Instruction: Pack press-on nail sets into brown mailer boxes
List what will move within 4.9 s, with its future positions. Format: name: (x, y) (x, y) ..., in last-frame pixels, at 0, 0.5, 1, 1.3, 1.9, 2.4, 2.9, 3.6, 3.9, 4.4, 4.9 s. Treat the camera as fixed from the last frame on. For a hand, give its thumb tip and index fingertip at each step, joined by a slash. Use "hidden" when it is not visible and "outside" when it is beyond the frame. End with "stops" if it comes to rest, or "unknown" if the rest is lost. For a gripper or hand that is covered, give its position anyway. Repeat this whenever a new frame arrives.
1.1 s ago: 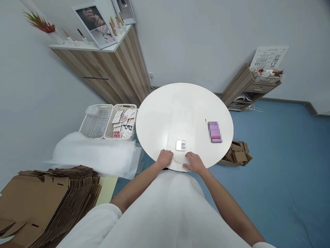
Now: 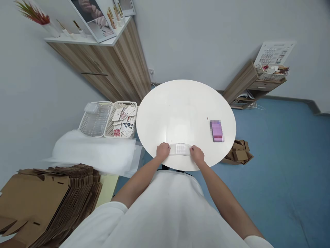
translucent bubble wrap sheet: (180, 130) (180, 129) (180, 136) (181, 136) (183, 135) (182, 134) (180, 144) (180, 139) (180, 139) (179, 143) (179, 140)
left hand: (169, 148)/(169, 149) (173, 152)/(178, 149) (176, 160)/(178, 153) (177, 157)/(178, 154) (172, 146)/(171, 148) (174, 151)/(176, 141) (174, 163)/(177, 155) (168, 147)/(167, 148) (168, 146)/(166, 140) (173, 158)/(176, 150) (174, 152)/(174, 153)
right hand: (192, 150)/(191, 150) (188, 151)/(184, 150) (183, 160)/(183, 154) (184, 158)/(184, 157) (190, 147)/(189, 145) (188, 151)/(188, 144) (183, 164)/(182, 157) (189, 146)/(189, 145) (193, 149)/(195, 142) (183, 159)/(182, 153) (184, 155)/(184, 154)

